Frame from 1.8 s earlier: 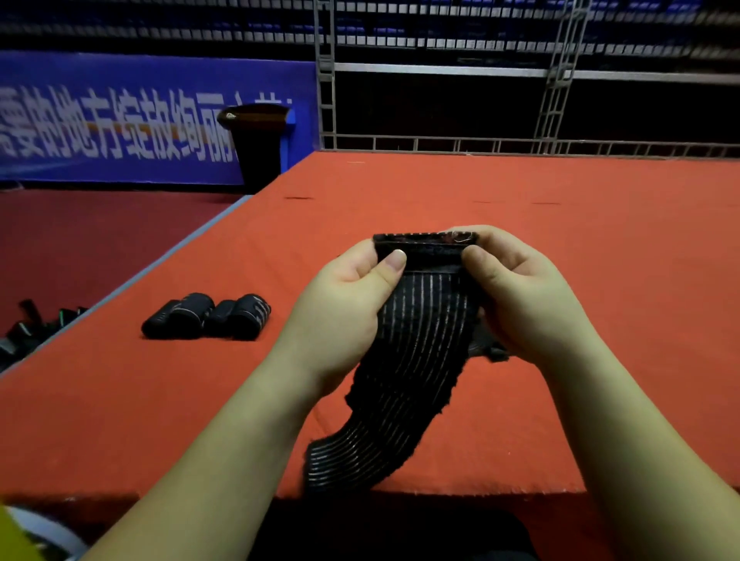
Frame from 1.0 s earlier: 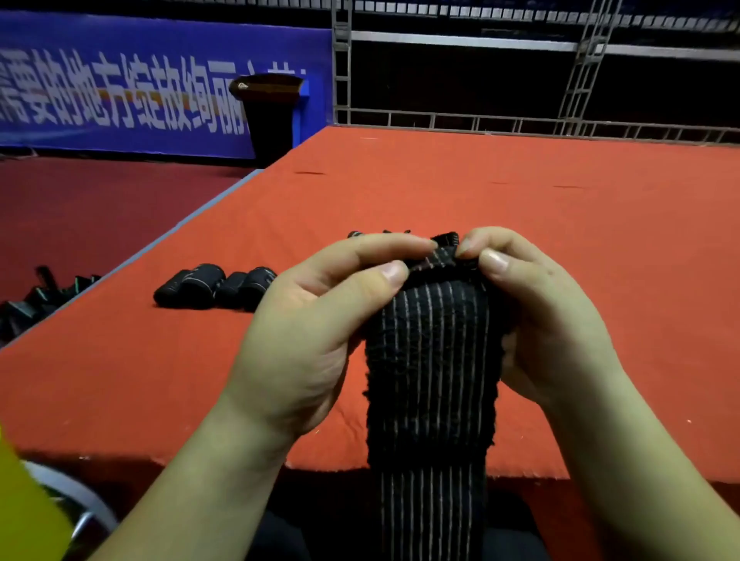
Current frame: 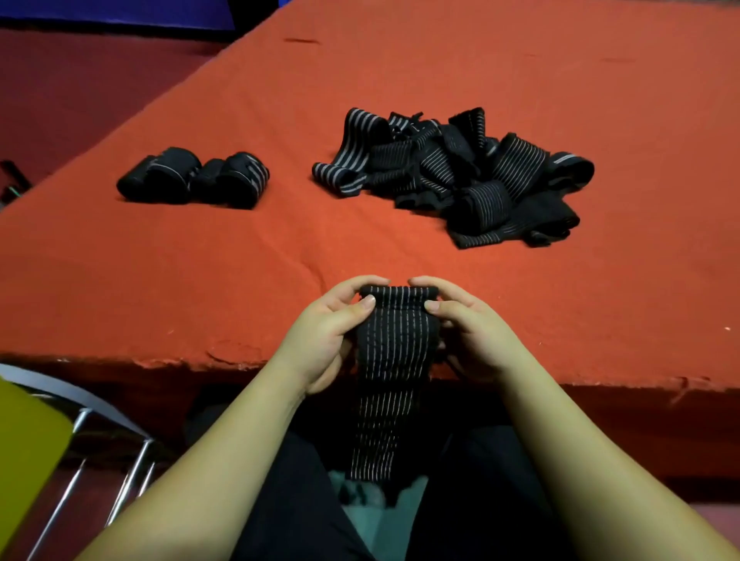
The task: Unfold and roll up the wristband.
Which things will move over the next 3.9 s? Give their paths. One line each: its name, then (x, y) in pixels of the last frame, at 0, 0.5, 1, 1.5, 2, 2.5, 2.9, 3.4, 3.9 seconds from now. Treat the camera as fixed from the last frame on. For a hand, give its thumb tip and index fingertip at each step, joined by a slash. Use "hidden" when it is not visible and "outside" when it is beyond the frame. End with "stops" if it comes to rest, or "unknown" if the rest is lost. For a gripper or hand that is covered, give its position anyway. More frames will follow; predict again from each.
black striped wristband: (395, 359) (393, 352) (390, 340) (395, 356) (394, 333) (396, 333) (403, 343) (399, 333) (396, 327)
left hand: (380, 299)/(395, 284) (385, 310)/(384, 305) (371, 302)/(379, 291) (372, 300)/(383, 288) (379, 299)/(387, 292) (383, 299)/(393, 292) (379, 312)/(394, 289) (382, 298)/(386, 297) (374, 291)/(383, 295)
right hand: (419, 309)/(403, 287) (428, 315)/(415, 311) (412, 305)/(393, 293) (414, 311)/(402, 290) (417, 303)/(404, 290) (416, 298)/(398, 278) (413, 302)/(406, 281) (417, 296)/(405, 283) (412, 296)/(398, 293)

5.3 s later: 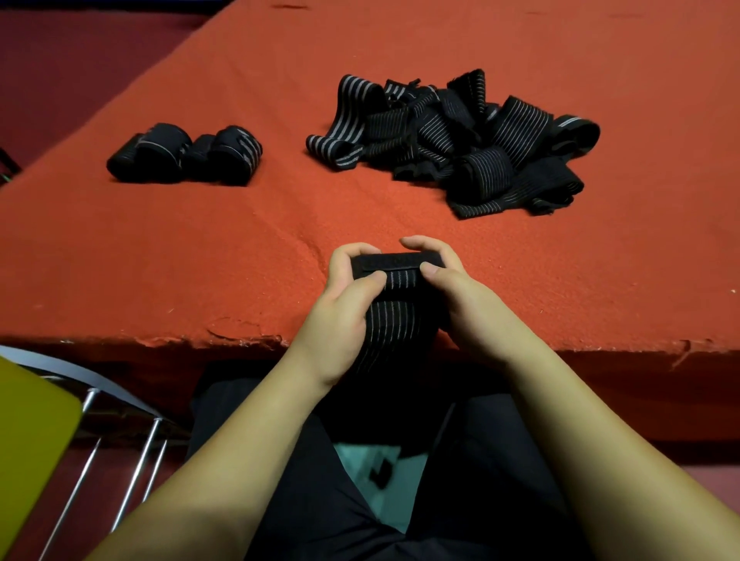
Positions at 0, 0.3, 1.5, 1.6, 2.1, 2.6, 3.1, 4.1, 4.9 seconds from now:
black striped wristband: (398, 298) (400, 293) (393, 302) (395, 305) (395, 317) (382, 313) (393, 305) (376, 291) (338, 228)
left hand: (383, 275)/(386, 255) (382, 274)/(386, 236) (363, 257)/(375, 266) (370, 257)/(379, 266) (378, 252)/(379, 245) (371, 258)/(373, 259) (382, 275)/(374, 245) (361, 278)/(364, 257) (331, 226)/(330, 214)
right hand: (417, 270)/(394, 247) (417, 272)/(399, 238) (415, 258)/(389, 245) (414, 259)/(388, 244) (407, 276)/(394, 241) (404, 274)/(398, 263) (404, 265)/(391, 247) (401, 280)/(383, 246) (355, 218)/(339, 205)

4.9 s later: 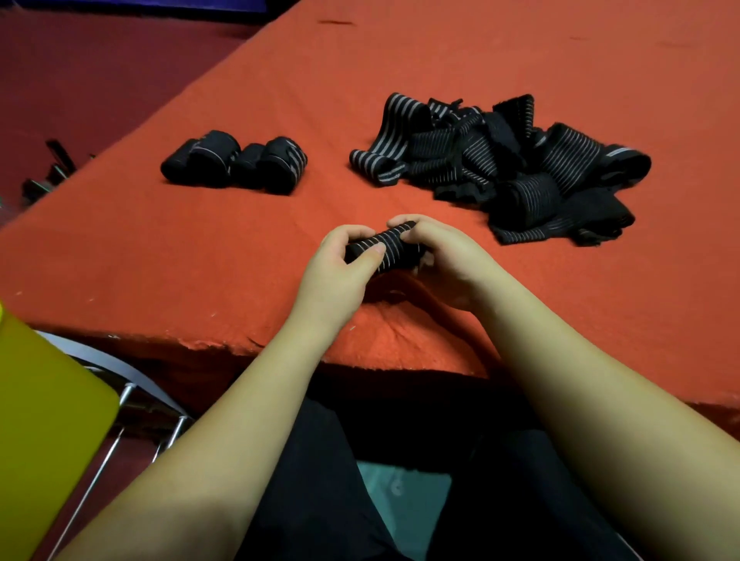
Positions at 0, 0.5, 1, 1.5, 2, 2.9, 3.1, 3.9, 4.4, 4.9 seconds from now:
black striped wristband: (386, 248) (328, 179) (316, 171) (314, 171) (321, 174) stops
black striped wristband: (526, 201) (526, 201) (526, 201) (526, 201) (526, 201) (514, 193) (511, 183) (455, 142) (432, 252) (437, 257)
left hand: (381, 246)/(380, 234) (330, 186)/(318, 172) (317, 196)/(303, 172) (313, 194)/(304, 176) (405, 205)/(412, 196) (512, 177)/(503, 160) (504, 165)/(509, 157) (389, 103)/(395, 82) (319, 220)/(324, 206) (286, 237)/(306, 236)
right hand: (404, 239)/(389, 225) (333, 173)/(331, 173) (313, 162)/(322, 168) (333, 173)/(325, 168) (446, 214)/(432, 210) (527, 216)/(548, 193) (518, 223)/(528, 196) (539, 189)/(534, 181) (561, 252)/(545, 227) (587, 268)/(594, 257)

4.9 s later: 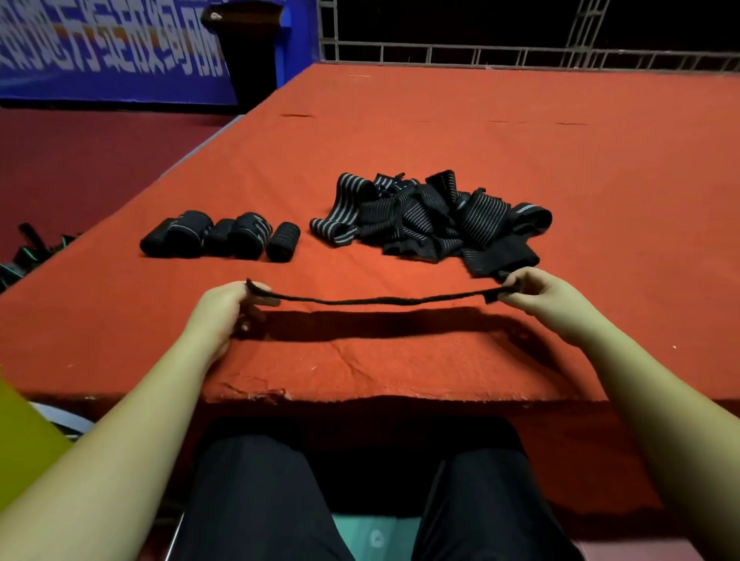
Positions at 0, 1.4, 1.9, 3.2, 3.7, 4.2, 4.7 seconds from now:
black striped wristband: (384, 301) (396, 344) stops
black striped wristband: (501, 257) (501, 257) (497, 260) (439, 213) (396, 233) (386, 275) (389, 321)
left hand: (254, 294)/(271, 292) (361, 280)/(362, 280) (460, 271)/(472, 259) (390, 175)/(392, 191) (278, 191)/(292, 199) (256, 270)/(257, 257) (246, 332)/(263, 312)
right hand: (500, 299)/(503, 290) (533, 288)/(528, 284) (514, 271)/(518, 252) (528, 251)/(518, 245) (524, 238)/(520, 236) (529, 265)/(524, 260) (522, 310)/(521, 300)

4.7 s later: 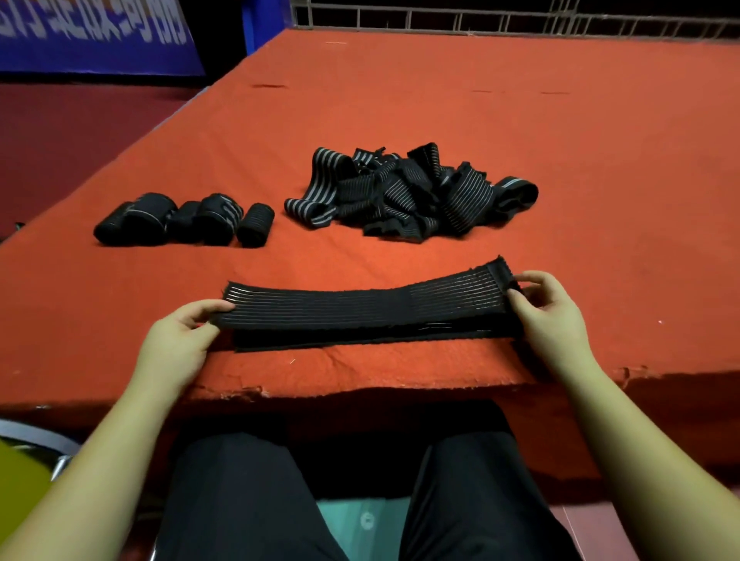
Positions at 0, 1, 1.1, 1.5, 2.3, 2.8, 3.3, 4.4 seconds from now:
black striped wristband: (376, 335) (376, 335) (376, 335) (376, 323) (376, 238) (395, 299) (376, 325) (368, 367)
black striped wristband: (372, 308) (374, 318) (374, 318) (376, 317) (380, 198) (385, 261) (362, 319) (360, 366)
left hand: (216, 327)/(233, 304) (213, 345)/(242, 327) (207, 345)/(241, 330) (232, 327)/(262, 314) (399, 12)/(420, 19) (313, 123)/(352, 81) (333, 283)/(354, 269) (345, 339)/(364, 336)
right hand: (511, 291)/(511, 281) (509, 319)/(514, 317) (510, 317)/(520, 310) (507, 301)/(512, 282) (473, 17)/(465, 28) (409, 118)/(407, 88) (397, 281)/(371, 242) (397, 328)/(390, 342)

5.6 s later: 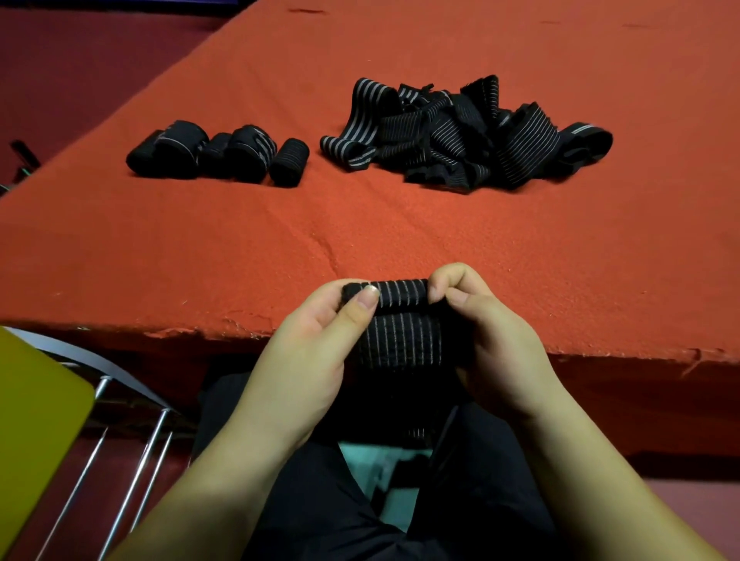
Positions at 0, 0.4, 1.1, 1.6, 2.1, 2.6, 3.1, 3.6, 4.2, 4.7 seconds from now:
black striped wristband: (398, 333) (402, 352) (394, 377) (390, 354) (392, 346) (389, 355) (393, 353) (397, 352) (396, 348) (397, 346)
black striped wristband: (398, 329) (402, 345) (394, 370) (390, 352) (392, 343) (389, 351) (393, 349) (397, 350) (396, 345) (397, 344)
left hand: (376, 291)/(396, 290) (380, 308)/(399, 291) (374, 299)/(394, 308) (373, 296)/(388, 301) (377, 314)/(385, 292) (378, 301)/(376, 293) (379, 305)/(391, 311) (388, 325)/(392, 294) (389, 306)/(388, 300) (393, 324)/(390, 298)
right hand: (438, 295)/(434, 305) (433, 306)/(420, 291) (453, 298)/(432, 316) (422, 305)/(400, 284) (423, 315)/(409, 289) (418, 307)/(398, 319) (417, 314)/(393, 305) (420, 325)/(403, 293) (416, 315)/(396, 282) (427, 286)/(387, 310)

